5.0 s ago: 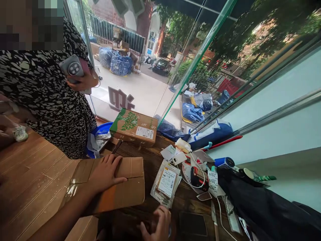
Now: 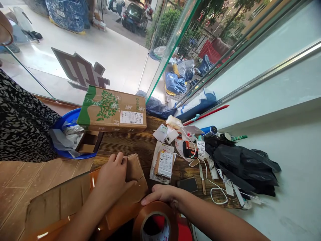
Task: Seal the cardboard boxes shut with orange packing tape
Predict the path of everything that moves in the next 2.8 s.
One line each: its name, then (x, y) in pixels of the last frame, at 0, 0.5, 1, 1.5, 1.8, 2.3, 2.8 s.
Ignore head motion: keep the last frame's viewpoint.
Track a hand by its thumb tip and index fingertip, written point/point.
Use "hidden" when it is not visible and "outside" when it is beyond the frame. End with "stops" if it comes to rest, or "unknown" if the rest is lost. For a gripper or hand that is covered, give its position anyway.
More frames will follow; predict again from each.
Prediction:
brown cardboard box with orange tape: (88, 204) (98, 222) (99, 221) (100, 219) (101, 222) (100, 221) (101, 214)
orange packing tape roll: (155, 225) (165, 210) (172, 209) (175, 216) (184, 229) (171, 206) (171, 205)
left hand: (134, 179)/(125, 161) (149, 185)/(142, 185) (151, 193)/(142, 185) (150, 190)/(143, 184) (151, 187)/(144, 185) (152, 200)/(145, 182) (151, 209)/(155, 191)
right hand: (142, 207)/(145, 208) (153, 229)/(162, 203) (163, 213)/(173, 205) (167, 224)/(178, 211) outside/(184, 225) (162, 212)/(171, 200) (162, 211)/(170, 197)

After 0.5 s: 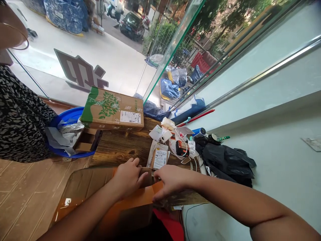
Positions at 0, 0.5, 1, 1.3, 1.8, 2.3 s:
orange packing tape roll: (160, 189) (166, 194) (168, 197) (176, 204) (165, 192) (165, 191)
left hand: (148, 172)/(141, 173) (149, 177)/(140, 174) (148, 176)/(141, 173) (149, 173)/(143, 173) (150, 184)/(143, 171) (148, 195)/(151, 180)
right hand: (152, 202)/(158, 186) (158, 196)/(166, 191) (162, 202)/(171, 194) (167, 214)/(176, 203) (157, 196)/(165, 188) (157, 195)/(164, 186)

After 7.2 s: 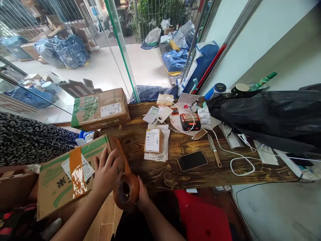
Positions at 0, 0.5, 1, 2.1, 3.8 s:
orange packing tape roll: (126, 191) (130, 192) (142, 181) (124, 178) (124, 165)
left hand: (119, 166)/(120, 159) (119, 162)/(120, 153) (119, 162)/(119, 154) (80, 152)/(76, 145) (75, 204)/(53, 195)
right hand: (136, 175)/(127, 179) (137, 171)/(137, 182) (146, 161)/(147, 173) (127, 160)/(122, 168) (129, 152)/(124, 161)

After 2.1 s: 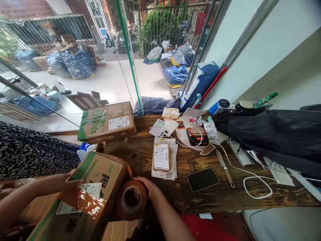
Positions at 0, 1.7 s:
brown cardboard box with orange tape: (84, 199) (87, 207)
orange packing tape roll: (131, 199) (132, 184)
left hand: (87, 169)/(83, 160) (80, 235)/(55, 222)
right hand: (134, 177)/(130, 187) (137, 168)/(133, 179)

